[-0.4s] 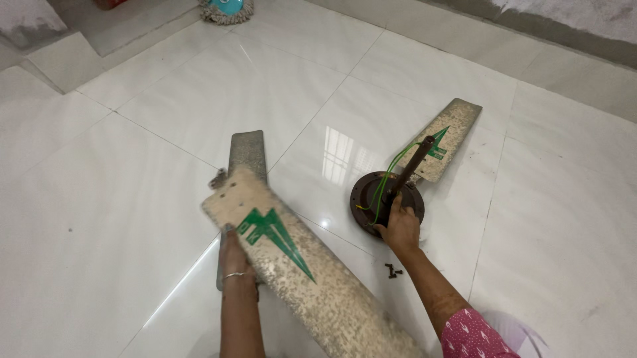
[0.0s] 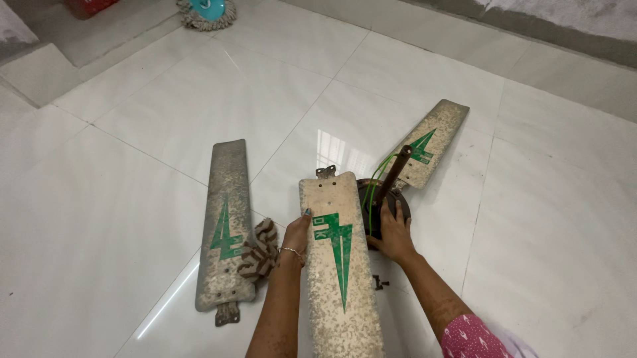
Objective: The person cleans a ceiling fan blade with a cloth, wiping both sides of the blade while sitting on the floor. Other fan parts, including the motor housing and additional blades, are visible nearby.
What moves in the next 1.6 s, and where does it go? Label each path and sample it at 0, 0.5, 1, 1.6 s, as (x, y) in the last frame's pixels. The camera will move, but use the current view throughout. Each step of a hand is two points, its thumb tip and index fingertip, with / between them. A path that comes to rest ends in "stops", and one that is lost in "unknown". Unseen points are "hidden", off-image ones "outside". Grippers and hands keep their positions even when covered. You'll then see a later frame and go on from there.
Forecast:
beige fan blade with green logo: (339, 268) (335, 256) (315, 274) (332, 296)
dark fan motor with rod and attached blade: (384, 202) (380, 193) (361, 177) (358, 180)
left hand: (308, 211)/(316, 216) (307, 202)/(313, 210) (292, 229)/(299, 238) (312, 258)/(322, 270)
right hand: (365, 238)/(386, 197) (371, 213)/(378, 188) (338, 196)/(370, 168) (358, 212)/(366, 184)

